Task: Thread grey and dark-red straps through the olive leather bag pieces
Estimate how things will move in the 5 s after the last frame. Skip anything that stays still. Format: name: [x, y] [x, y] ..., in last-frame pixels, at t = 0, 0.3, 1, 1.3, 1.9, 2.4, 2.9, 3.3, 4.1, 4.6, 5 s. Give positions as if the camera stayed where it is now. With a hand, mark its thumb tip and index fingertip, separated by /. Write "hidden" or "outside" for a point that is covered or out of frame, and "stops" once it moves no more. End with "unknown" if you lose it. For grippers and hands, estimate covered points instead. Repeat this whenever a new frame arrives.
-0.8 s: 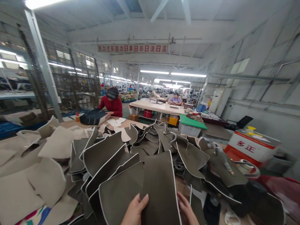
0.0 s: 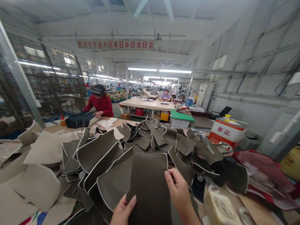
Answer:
olive leather bag piece: [148, 191] [152, 194] [149, 194] [150, 193] [148, 191] [163, 199] [167, 185] [144, 219] stops
olive leather bag piece: [183, 167] [183, 167] [183, 167] [183, 167] [183, 167] [179, 162] [174, 147] [146, 169] [144, 177] [145, 183] [144, 193]
left hand: [136, 195]/[137, 189] [137, 201]/[139, 193] [137, 196]/[136, 189] [139, 196]/[139, 190] [132, 187]/[134, 181] [142, 207]/[152, 192] [161, 197]/[158, 177] [139, 168]/[139, 163] [127, 161]/[129, 156] [141, 164]/[147, 161] [142, 171]/[141, 173]
right hand: [166, 172]/[166, 179] [168, 170]/[173, 181] [166, 173]/[166, 185] [161, 178]/[168, 190] [162, 187]/[167, 200] [178, 171]/[179, 166] [178, 156]/[177, 152] [157, 177]/[154, 167] [154, 160]/[153, 164] [150, 163]/[149, 165] [147, 172]/[146, 175]

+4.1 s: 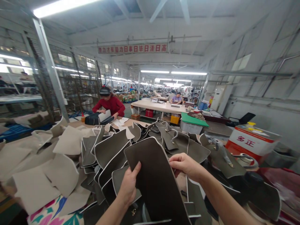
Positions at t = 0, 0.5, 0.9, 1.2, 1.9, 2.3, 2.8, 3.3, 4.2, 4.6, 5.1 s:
olive leather bag piece: [157, 181] [158, 188] [156, 198] [154, 201] [152, 199] [157, 201] [147, 191] [152, 183] [152, 187] [150, 190] [151, 194]
left hand: [141, 162]/[141, 157] [155, 167]/[160, 165] [155, 175]/[153, 176] [152, 181]/[150, 182] [149, 184]/[148, 182] [153, 193]/[150, 197] [147, 175]/[146, 177] [136, 167]/[140, 166] [152, 167]/[154, 168] [151, 168]/[154, 167] [156, 170]/[157, 173]
right hand: [168, 165]/[167, 169] [163, 168]/[162, 170] [159, 177]/[158, 179] [154, 179]/[153, 180] [158, 183]/[159, 188] [161, 170]/[161, 173] [159, 178]/[159, 176] [165, 164]/[167, 166] [164, 164]/[165, 165] [163, 166]/[164, 167] [160, 171]/[161, 175]

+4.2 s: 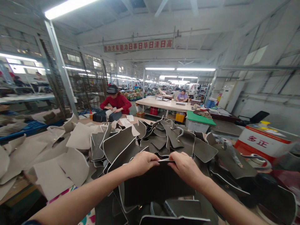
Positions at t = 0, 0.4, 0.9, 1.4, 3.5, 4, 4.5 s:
olive leather bag piece: [158, 182] [157, 185] [158, 189] [161, 191] [186, 164] [173, 179] [168, 183]
left hand: [158, 164]/[160, 164] [158, 164]/[160, 164] [162, 167]/[163, 169] [153, 170]/[150, 172] [169, 166]/[172, 164] [164, 187]/[163, 177] [159, 182]/[155, 169]
right hand: [170, 161]/[171, 162] [169, 163]/[171, 164] [166, 167]/[167, 172] [183, 170]/[183, 175] [209, 164]/[206, 165] unknown

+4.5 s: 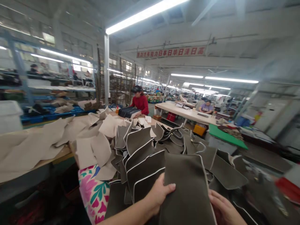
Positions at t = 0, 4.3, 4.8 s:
olive leather bag piece: hidden [176, 174] [168, 172]
right hand: [207, 196]/[203, 195] [194, 185]/[192, 189] [188, 185]/[183, 185]

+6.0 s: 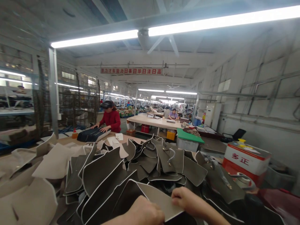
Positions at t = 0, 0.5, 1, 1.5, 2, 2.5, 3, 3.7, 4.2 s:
olive leather bag piece: [143, 203] [157, 218] [157, 214] [154, 217] [157, 217] [154, 213] [146, 217] [141, 220] [142, 221]
left hand: [158, 223]/[155, 221] [155, 200]/[153, 203] [152, 194]/[151, 193] [152, 190]/[151, 192] [151, 190]/[151, 192] [146, 185]/[145, 186] [145, 187]/[146, 186] [147, 187]/[147, 187] [146, 192]/[152, 178]
right hand: [175, 202]/[171, 205] [178, 201]/[174, 199] [183, 194]/[182, 200] [186, 192]/[183, 191] [179, 192]/[177, 193] [176, 190]/[178, 195] [163, 191]/[165, 196] [156, 190]/[156, 196] [158, 191]/[159, 198]

